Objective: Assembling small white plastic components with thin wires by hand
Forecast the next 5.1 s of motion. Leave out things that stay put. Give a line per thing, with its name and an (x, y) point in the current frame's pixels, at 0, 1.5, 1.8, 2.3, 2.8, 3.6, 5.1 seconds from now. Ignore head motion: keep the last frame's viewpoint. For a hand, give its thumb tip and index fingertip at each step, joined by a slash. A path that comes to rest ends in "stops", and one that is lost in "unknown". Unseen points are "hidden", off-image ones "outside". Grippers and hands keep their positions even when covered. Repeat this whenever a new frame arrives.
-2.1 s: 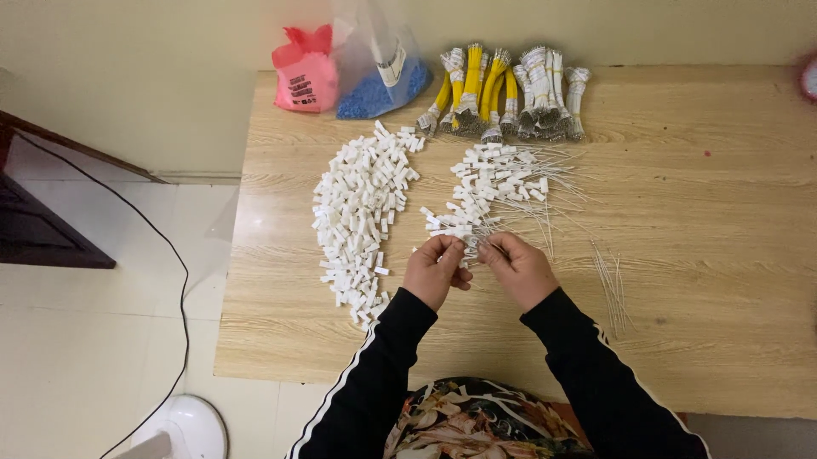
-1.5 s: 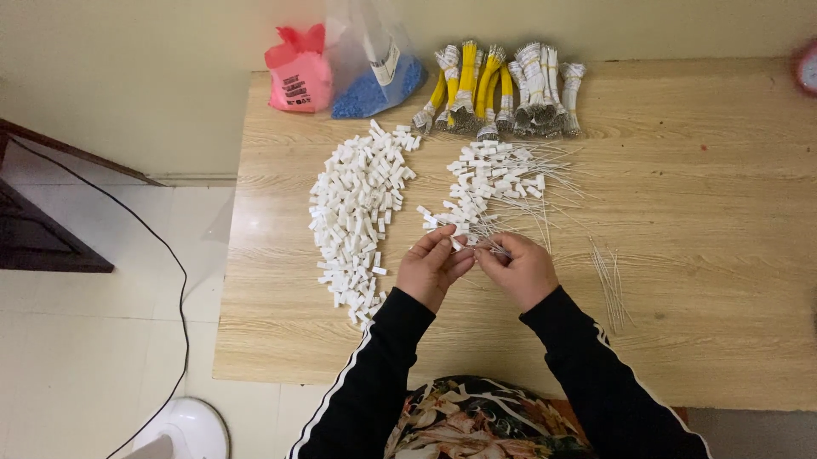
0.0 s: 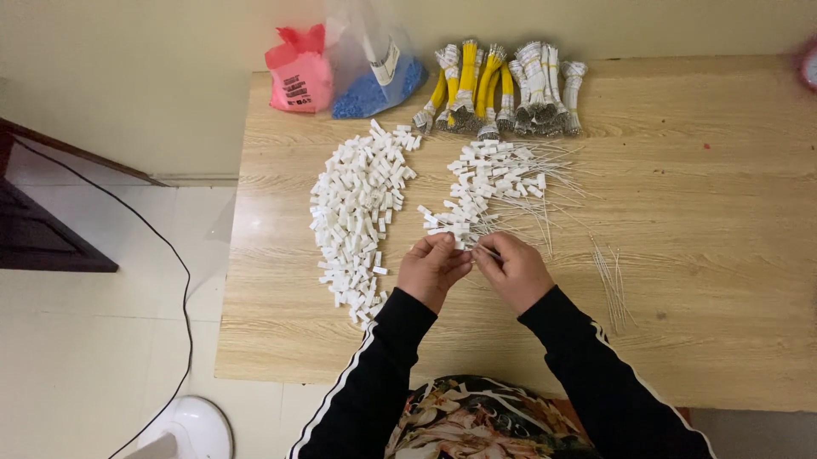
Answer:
small bunch of thin white wires: (493, 255) (492, 262) (498, 261) (479, 269) (467, 274) (484, 255) (479, 255)
left hand: (452, 237)/(451, 240) (404, 307)/(403, 299) (399, 302)/(398, 297) (399, 294)/(409, 286) (438, 266)/(441, 263) (446, 254)/(451, 258) unknown
right hand: (477, 252)/(477, 248) (480, 263)/(478, 263) (487, 260)/(483, 264) (468, 268)/(466, 272) (455, 273)/(453, 273) (476, 252)/(470, 255) (467, 259)/(468, 263)

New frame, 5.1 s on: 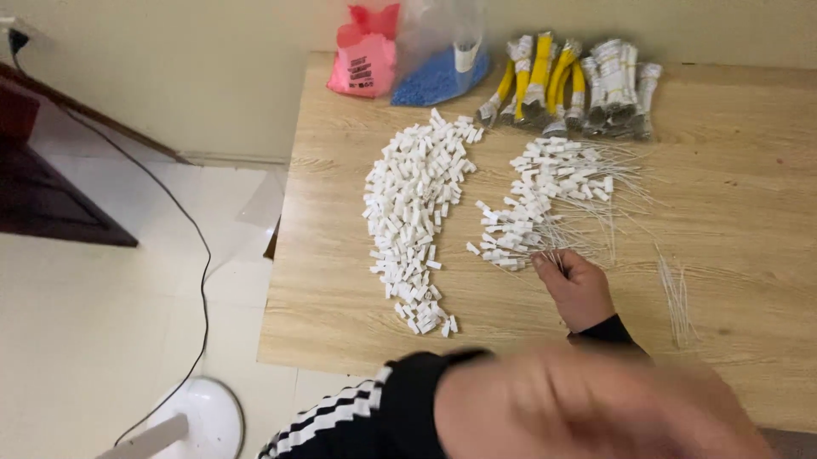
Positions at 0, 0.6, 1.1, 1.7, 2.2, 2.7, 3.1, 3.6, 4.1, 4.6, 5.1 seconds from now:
small bunch of thin white wires: (554, 260) (587, 335) (574, 290) (567, 268) (561, 260) (563, 253) (561, 255) (568, 262) (573, 267) (561, 272) (559, 272)
white plastic connector: hidden (417, 307) (521, 248) (520, 258) (522, 250) (528, 244) (532, 249) hidden hidden hidden hidden
right hand: (541, 263)/(540, 267) (488, 359)/(504, 350) (562, 373)/(550, 355) (549, 268)/(552, 261) (544, 259)/(550, 253) (547, 250)/(552, 247) (549, 257)/(552, 253) (602, 230)/(591, 230) (571, 270)/(564, 281) (547, 270)/(545, 277) (545, 275)/(543, 270)

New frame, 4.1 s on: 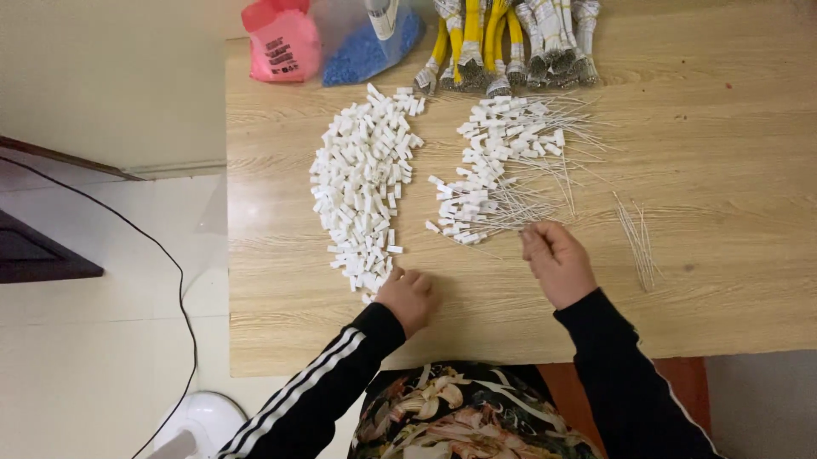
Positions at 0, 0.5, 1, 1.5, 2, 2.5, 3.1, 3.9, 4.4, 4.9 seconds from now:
small bunch of thin white wires: (531, 231) (519, 238) (517, 238) (514, 231) (511, 228) (504, 219) (502, 216) (504, 213) (497, 211) (497, 196)
white plastic connector: hidden hidden (484, 226) (481, 224) (467, 216) (466, 210) (466, 209) (467, 203) (470, 201) hidden
left hand: (429, 321)/(433, 299) (458, 234)/(461, 231) (480, 227)/(485, 220) (476, 223)/(481, 223) (452, 205)/(465, 206) (452, 196)/(462, 204) (453, 198)/(460, 204) (454, 194)/(457, 202) (459, 192)/(458, 201) (440, 308)/(431, 284)
right hand: (529, 234)/(525, 246) (504, 239)/(504, 245) (504, 243)/(502, 239) (496, 230)/(498, 221) (495, 224)/(497, 221) (490, 217)/(492, 216) (487, 216)/(490, 212) (484, 211)/(486, 208) (486, 210)/(486, 206) (489, 193)/(486, 190)

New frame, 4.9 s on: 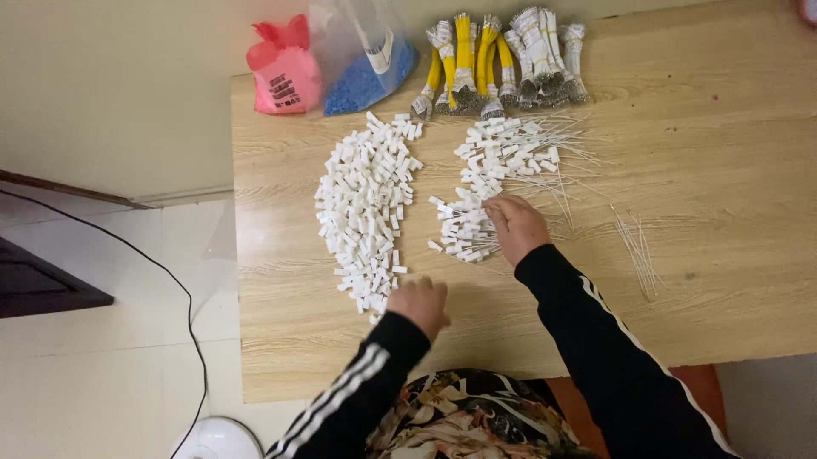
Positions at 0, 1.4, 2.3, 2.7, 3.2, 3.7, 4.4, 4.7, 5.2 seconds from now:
small bunch of thin white wires: (497, 213) (504, 238) (512, 234) (508, 237) (505, 236) (506, 224) (508, 240) stops
left hand: (447, 324)/(436, 301) (474, 231)/(475, 228) (464, 232)/(467, 214) (471, 237)/(471, 218) (472, 237)/(471, 219) (469, 228)/(468, 208) (430, 302)/(426, 294) (459, 246)/(462, 240) (475, 237)/(477, 233)
right hand: (489, 210)/(486, 207) (492, 239)/(488, 234) (497, 231)/(499, 232) (494, 234)/(497, 234) (495, 237)/(497, 235) (496, 228)/(497, 225) (499, 240)/(494, 240) (493, 243)/(491, 235) (492, 242)/(489, 236)

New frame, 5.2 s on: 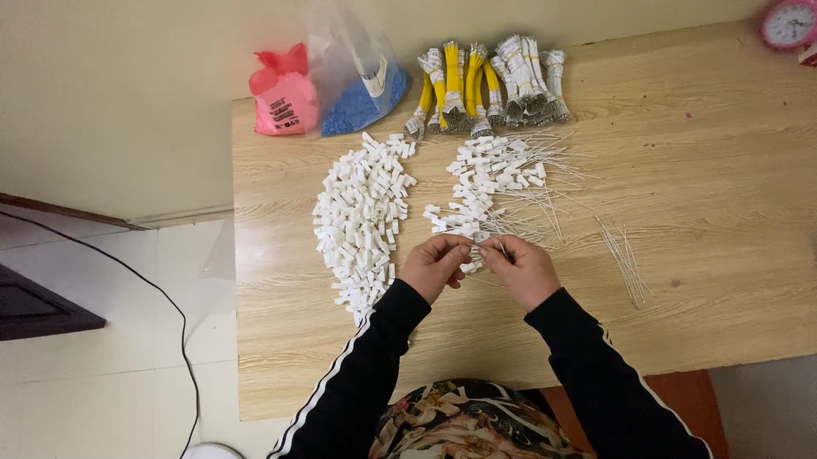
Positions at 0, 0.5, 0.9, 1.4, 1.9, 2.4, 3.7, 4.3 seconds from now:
small bunch of thin white wires: (495, 250) (495, 252) (497, 253) (491, 256) (495, 247) (494, 223) (489, 257) (489, 253)
left hand: (467, 248)/(469, 245) (467, 245)/(470, 247) (458, 240)/(465, 239) (461, 242)/(461, 243) (467, 238)/(465, 240) (430, 278)/(428, 260) (455, 250)/(452, 228) (448, 233)/(449, 224)
right hand: (483, 253)/(481, 247) (483, 252)/(482, 245) (482, 253)/(482, 249) (476, 256)/(478, 249) (483, 247)/(483, 249) (489, 228)/(483, 225) (469, 259)/(471, 251) (482, 254)/(484, 250)

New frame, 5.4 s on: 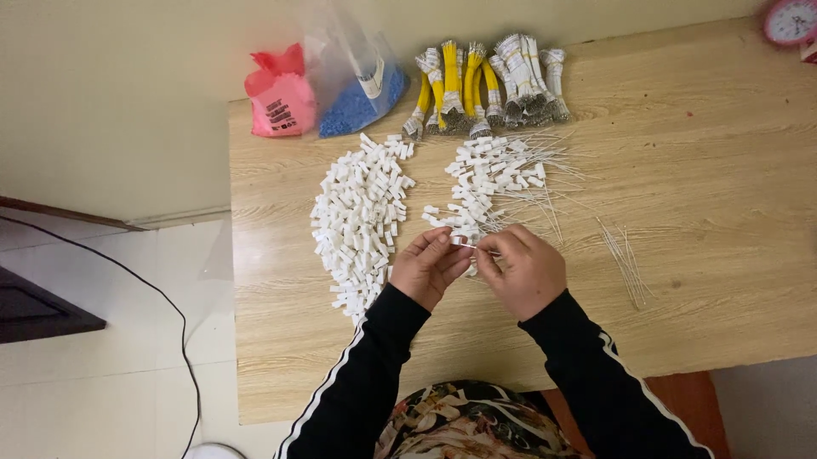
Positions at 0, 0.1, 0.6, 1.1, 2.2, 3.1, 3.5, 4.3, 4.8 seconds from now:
loose batch of thin white wires: (623, 263) (623, 263) (623, 263) (623, 263) (581, 263) (496, 263) (491, 259) (488, 255) (482, 252)
left hand: (445, 237)/(448, 232) (446, 237)/(450, 232) (452, 241)/(451, 236) (462, 241)/(457, 238) (476, 258)/(470, 240) (415, 313)/(411, 299) (437, 285)/(431, 272) (455, 248)/(460, 250) (456, 244)/(459, 248)
right hand: (481, 252)/(484, 251) (481, 251)/(485, 251) (477, 249)/(477, 246) (489, 247)/(488, 240) (581, 248)/(577, 248) (487, 262)/(488, 262) (480, 258)/(481, 266) (477, 250)/(475, 261) (471, 253)/(475, 245)

